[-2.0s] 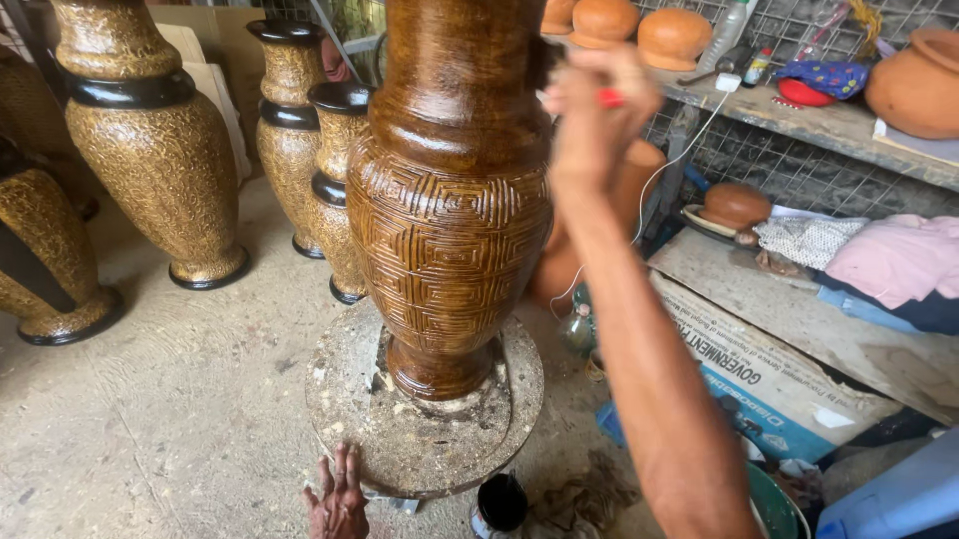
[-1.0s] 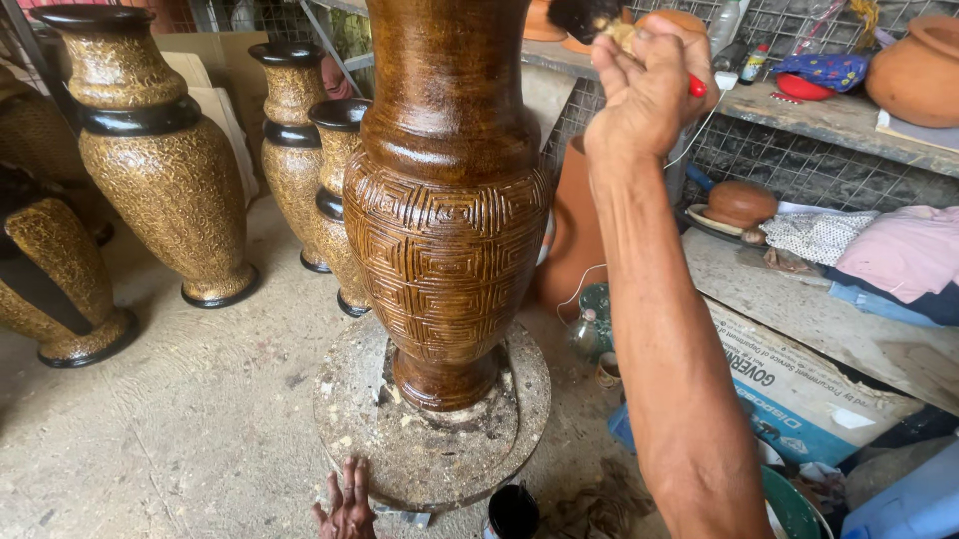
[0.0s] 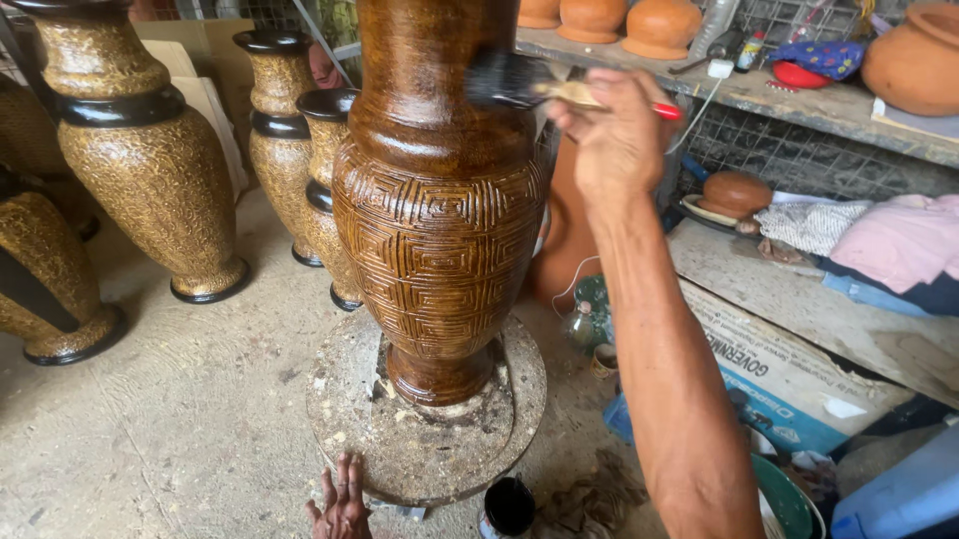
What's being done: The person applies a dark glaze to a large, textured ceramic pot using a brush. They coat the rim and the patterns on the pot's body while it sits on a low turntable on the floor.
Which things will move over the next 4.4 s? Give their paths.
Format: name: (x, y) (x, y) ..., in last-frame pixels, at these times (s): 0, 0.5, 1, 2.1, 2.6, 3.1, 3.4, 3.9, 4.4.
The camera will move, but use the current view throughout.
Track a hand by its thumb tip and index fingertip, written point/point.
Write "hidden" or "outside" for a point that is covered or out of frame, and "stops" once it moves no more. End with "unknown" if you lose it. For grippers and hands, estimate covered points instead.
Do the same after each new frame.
paintbrush with dark bristles and red-tipped handle: (563, 90) (553, 143) (521, 222) (684, 415) (656, 437) (632, 381) (561, 280) (570, 264) (544, 263)
round paint-spattered turntable: (426, 401) (427, 401) (427, 402) (455, 407) (455, 407) (434, 403) (426, 403) (425, 404) (434, 405)
left hand: (362, 500)/(351, 452) (361, 509)/(352, 458) (361, 511)/(350, 459) (534, 484)/(513, 435) outside/(700, 502) (448, 496)/(419, 456) outside/(405, 487) outside/(403, 485) (430, 538)/(402, 485)
right hand: (608, 79)/(604, 76) (599, 134)/(589, 141) (551, 235)/(541, 234) (724, 413)/(722, 418) (681, 442)/(674, 437) (654, 400)/(651, 382) (586, 293)/(587, 281) (597, 259)/(596, 256) (560, 283)/(559, 275)

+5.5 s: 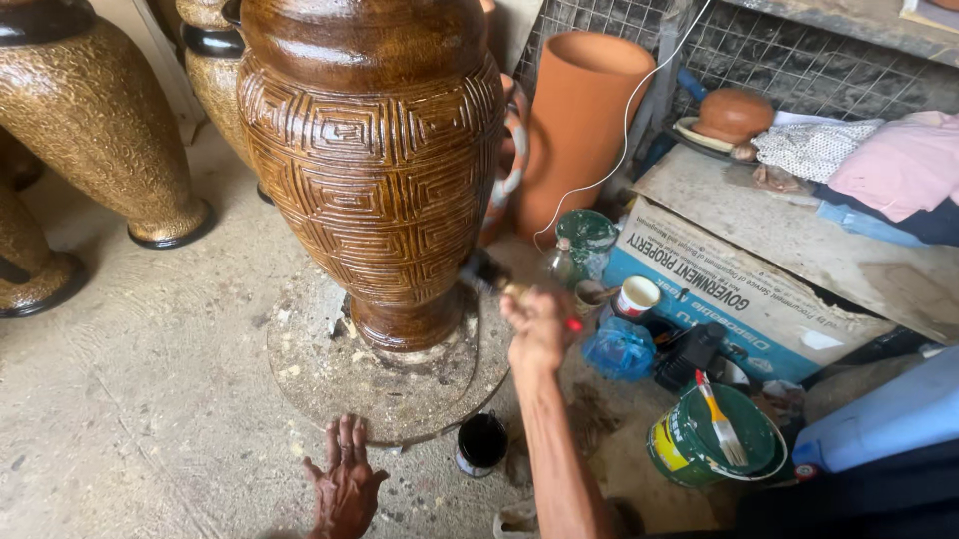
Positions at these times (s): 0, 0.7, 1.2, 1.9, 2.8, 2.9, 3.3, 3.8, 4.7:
paintbrush with dark bristles and red-tipped handle: (511, 290) (585, 120) (563, 160) (470, 255) (518, 250) (465, 285) (466, 283) (467, 302) (475, 327)
right hand: (534, 291)/(531, 289) (591, 101)/(589, 90) (578, 164)/(577, 160) (474, 280)/(476, 276) (536, 263)/(540, 257) (491, 297)/(494, 293) (470, 308)/(469, 305) (474, 329)/(472, 323) (483, 352)/(489, 343)

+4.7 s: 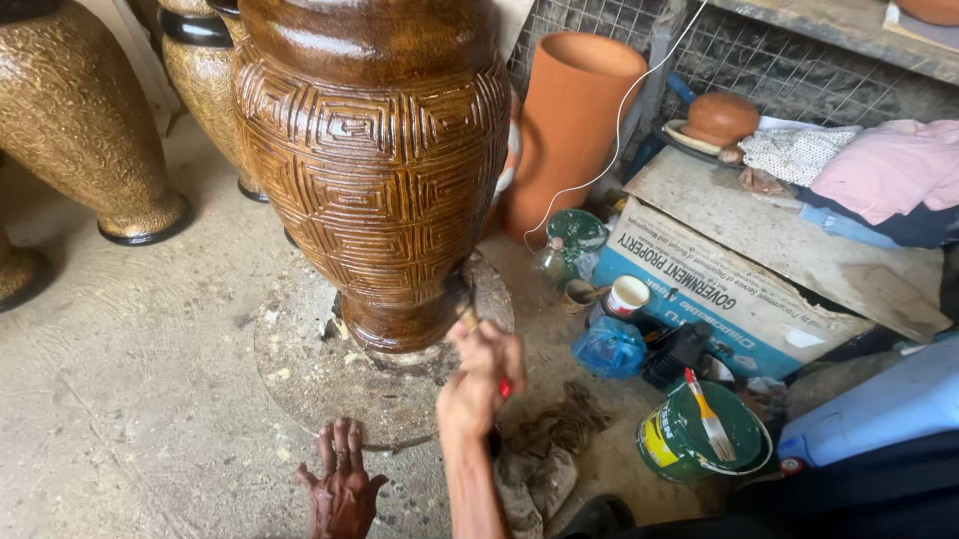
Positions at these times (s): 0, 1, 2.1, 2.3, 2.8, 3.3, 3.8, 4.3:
paintbrush with dark bristles and red-tipped handle: (470, 322) (462, 332) (422, 342) (481, 309) (485, 306) (441, 340) (445, 347) (474, 324)
large brown vase with carved geometric pattern: (375, 156) (375, 156) (375, 156) (375, 156) (375, 156) (375, 156) (384, 144) (365, 123)
left hand: (387, 477)/(350, 423) (388, 476)/(351, 421) (388, 468)/(353, 413) (385, 469)/(348, 416) (385, 476)/(345, 423) (372, 474)/(340, 419) (350, 468)/(327, 409) (375, 474)/(338, 413)
right hand: (478, 347)/(485, 338) (470, 340)/(473, 343) (444, 344)/(444, 342) (489, 306)/(492, 306) (486, 305)/(488, 300) (450, 333)/(451, 340) (458, 346)/(458, 343) (485, 324)/(487, 323)

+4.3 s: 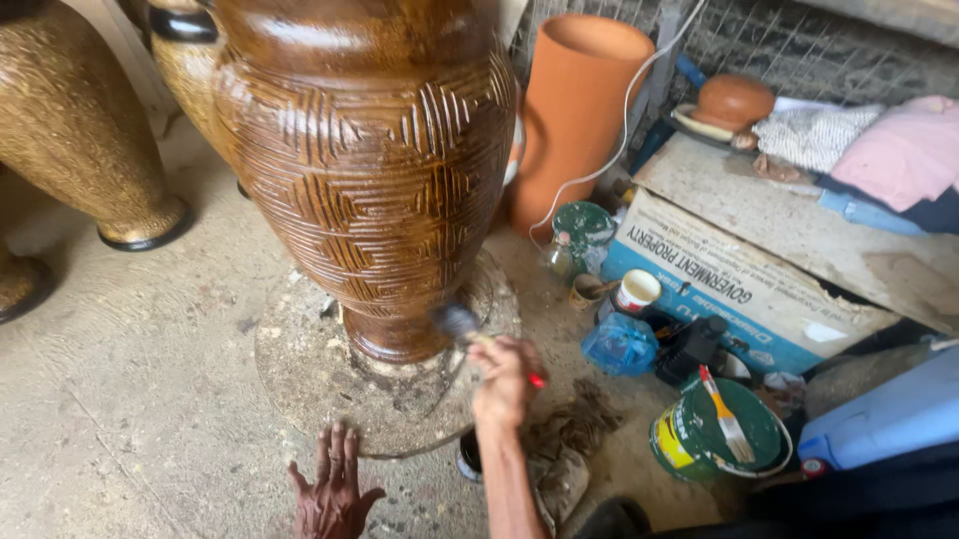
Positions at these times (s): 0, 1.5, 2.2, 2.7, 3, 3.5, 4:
paintbrush with dark bristles and red-tipped handle: (484, 343) (542, 204) (456, 125) (435, 67) (434, 321) (477, 236) (491, 341)
large brown vase with carved geometric pattern: (370, 157) (353, 161) (322, 146) (322, 146) (334, 155) (323, 168) (368, 157)
left hand: (385, 494)/(347, 431) (381, 488)/(338, 429) (380, 475)/(337, 421) (382, 479)/(334, 426) (378, 484)/(336, 429) stops
right hand: (495, 343)/(498, 341) (567, 212)/(563, 203) (510, 117)/(496, 122) (456, 92)/(443, 103) (438, 352)/(439, 360) (501, 270)/(501, 261) (502, 341)/(497, 349)

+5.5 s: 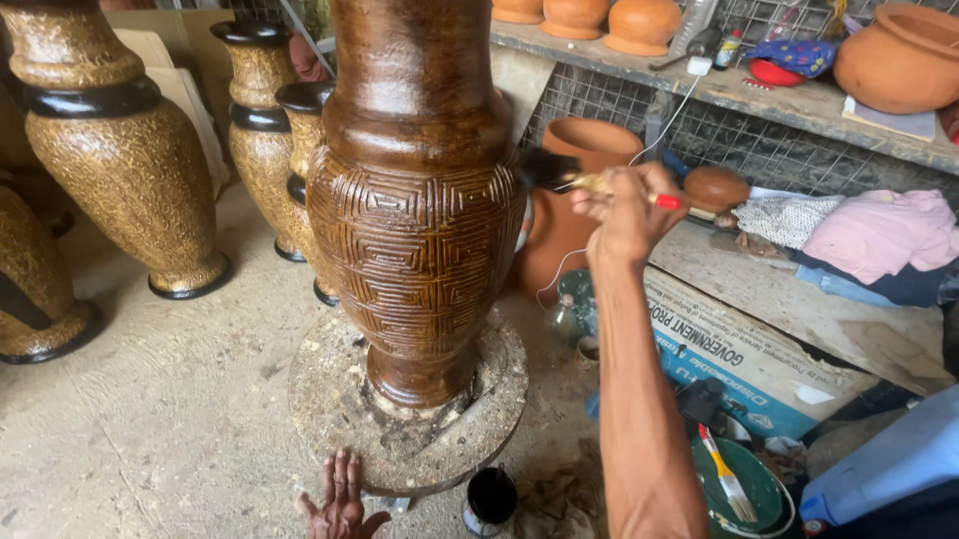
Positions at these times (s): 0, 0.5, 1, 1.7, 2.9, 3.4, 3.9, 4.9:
paintbrush with dark bristles and red-tipped handle: (590, 183) (592, 194) (601, 251) (479, 338) (528, 350) (509, 368) (472, 397) (478, 403)
large brown vase with carved geometric pattern: (415, 214) (427, 220) (427, 220) (427, 220) (427, 220) (427, 220) (426, 230) (418, 233)
right hand: (608, 165)/(607, 173) (612, 176)/(601, 185) (611, 251)/(605, 249) (496, 360)/(496, 350) (534, 357)/(538, 358) (512, 382)/(520, 377) (481, 411)/(482, 403) (488, 413)/(489, 412)

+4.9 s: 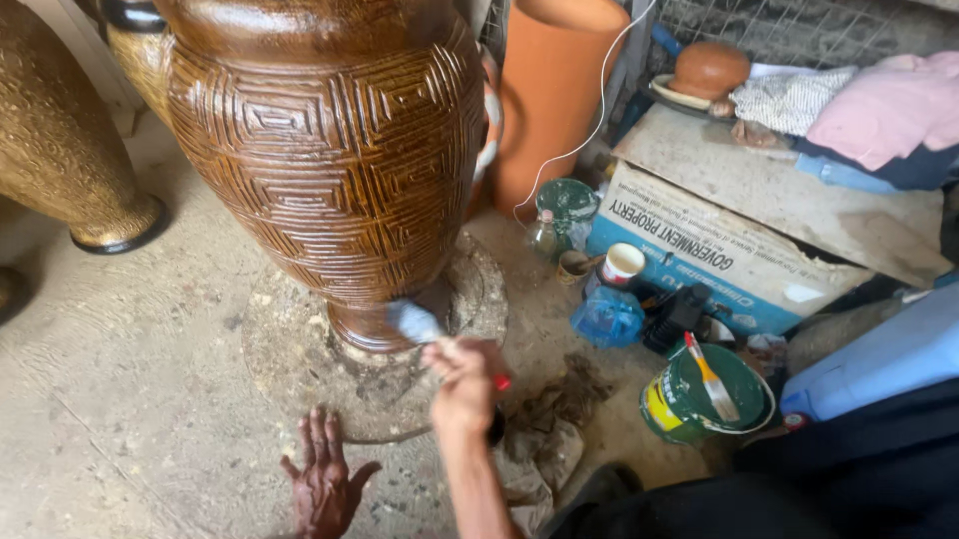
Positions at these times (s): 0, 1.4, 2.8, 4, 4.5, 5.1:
paintbrush with dark bristles and red-tipped handle: (442, 343) (482, 316) (441, 347) (821, 340) (484, 68) outside
large brown vase with carved geometric pattern: (330, 147) (338, 149) (345, 142) (318, 147) (314, 144) (253, 129)
left hand: (379, 464)/(329, 412) (384, 476)/(330, 421) (370, 469)/(322, 413) (369, 470)/(313, 420) (377, 459)/(320, 414) (336, 428)/(314, 396)
right hand: (453, 352)/(455, 352) (482, 318)/(481, 317) (453, 343)/(451, 347) (645, 363)/(655, 347) (538, 107)/(540, 57) outside

